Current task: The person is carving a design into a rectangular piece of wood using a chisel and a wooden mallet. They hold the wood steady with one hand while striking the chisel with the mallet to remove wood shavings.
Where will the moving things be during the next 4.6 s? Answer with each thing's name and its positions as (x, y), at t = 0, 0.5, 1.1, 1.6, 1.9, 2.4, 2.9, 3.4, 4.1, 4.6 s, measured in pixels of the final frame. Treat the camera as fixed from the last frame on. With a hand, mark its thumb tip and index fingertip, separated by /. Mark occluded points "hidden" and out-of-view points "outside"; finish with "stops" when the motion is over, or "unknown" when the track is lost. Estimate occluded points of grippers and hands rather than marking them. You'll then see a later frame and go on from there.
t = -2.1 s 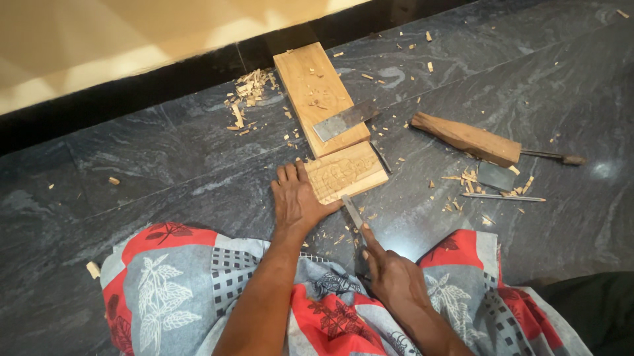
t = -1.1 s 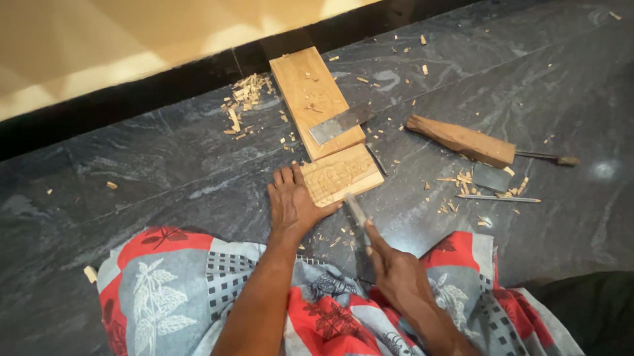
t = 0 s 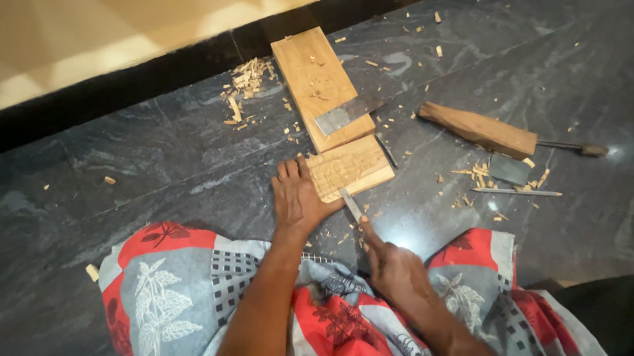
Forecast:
flat chisel with wooden handle: (364, 222) (369, 226) (365, 220) (377, 212) (374, 220) (368, 217) (372, 219) (381, 205) (373, 214) (384, 218)
right hand: (368, 251)/(363, 220) (374, 252)/(371, 223) (374, 249)/(366, 218) (390, 231)/(378, 205) (382, 244)/(375, 215) (371, 241)/(368, 211) (375, 244)/(374, 214) (393, 226)/(382, 199) (375, 238)/(373, 210) (390, 245)/(385, 214)

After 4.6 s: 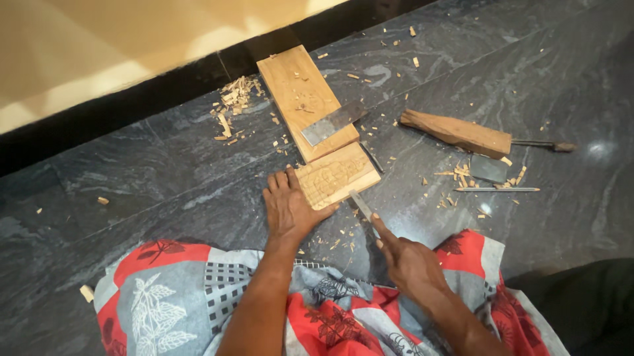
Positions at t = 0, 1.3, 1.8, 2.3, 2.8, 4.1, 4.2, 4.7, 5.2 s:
flat chisel with wooden handle: (374, 222) (372, 220) (371, 213) (372, 220) (374, 210) (366, 224) (362, 219) stops
right hand: (382, 247)/(376, 218) (379, 247)/(373, 216) (377, 238)/(372, 208) (380, 244)/(373, 215) (384, 233)/(376, 205) (370, 246)/(364, 215) (369, 245)/(364, 214) stops

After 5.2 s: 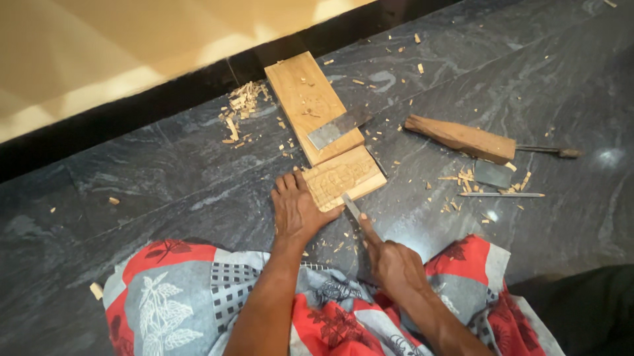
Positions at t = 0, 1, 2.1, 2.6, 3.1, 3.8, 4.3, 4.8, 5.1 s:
flat chisel with wooden handle: (365, 222) (425, 221) (275, 203) (312, 158) (321, 161) (334, 161) (327, 166) (337, 168) (340, 169)
wooden club mallet: (462, 138) (462, 138) (499, 126) (492, 272) (441, 256) (500, 203) (502, 193) (461, 174) (373, 144)
left hand: (342, 211)/(296, 173) (434, 292)/(423, 221) (272, 183)/(276, 170) (320, 120)/(318, 114) (333, 123)/(329, 115) (358, 143)/(355, 134) (343, 137)/(339, 129) (358, 154)/(355, 140) (363, 160)/(353, 167)
right hand: (370, 248)/(366, 220) (427, 206)/(404, 213) (481, 147)/(497, 118) (547, 279)/(521, 266) (445, 293)/(454, 268) (489, 273)/(501, 238) (487, 271)/(509, 229) (460, 245)/(491, 185) (426, 197)/(415, 130)

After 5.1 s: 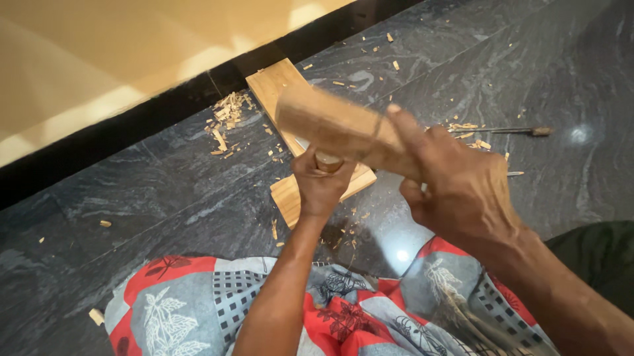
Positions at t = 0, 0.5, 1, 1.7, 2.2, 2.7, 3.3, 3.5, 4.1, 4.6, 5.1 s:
flat chisel with wooden handle: (328, 165) (280, 166) (283, 158) (316, 161) (316, 161) (325, 164) (317, 162) (347, 180) (313, 160) (319, 162) (322, 164)
wooden club mallet: (359, 136) (442, 212) (420, 215) (426, 198) (425, 191) (364, 144) (346, 134) (414, 129) (456, 135) (431, 137) (344, 136)
left hand: (350, 154)/(340, 162) (238, 133)/(249, 146) (259, 116)/(262, 123) (330, 127)/(325, 126) (330, 127)/(325, 124) (350, 147)/(340, 137) (344, 147)/(336, 142) (344, 140)/(344, 136) (322, 131)/(321, 124) (339, 146)/(338, 134) (349, 153)/(342, 149)
right hand: (413, 182)/(397, 118) (441, 243)/(438, 228) (424, 247)/(422, 241) (428, 237)/(425, 222) (429, 237)/(429, 212) (421, 197)/(411, 136) (410, 177)/(386, 122) (432, 188)/(453, 117) (451, 202)/(496, 135) (438, 206)/(477, 136) (403, 185)/(374, 132)

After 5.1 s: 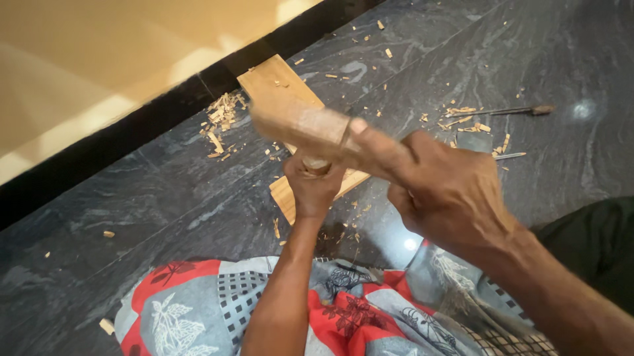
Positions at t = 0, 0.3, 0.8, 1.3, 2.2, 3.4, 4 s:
flat chisel with wooden handle: (316, 166) (307, 162) (295, 155) (285, 153) (314, 159) (311, 159) (338, 146)
wooden club mallet: (332, 137) (394, 122) (425, 191) (368, 238) (497, 109) (438, 121) (439, 99)
small carved wooden block: (322, 181) (333, 188) (338, 185) (327, 180) (321, 175) stops
left hand: (342, 153)/(334, 150) (290, 121)/(284, 127) (296, 114)/(285, 108) (285, 114)/(274, 105) (329, 136)/(327, 126) (318, 129)/(316, 119) (358, 132)/(349, 120)
right hand: (396, 182)/(360, 131) (422, 193)/(440, 113) (431, 228)/(437, 187) (379, 276)/(381, 236) (476, 190)/(504, 129) (443, 188)/(485, 116) (434, 173)/(474, 97)

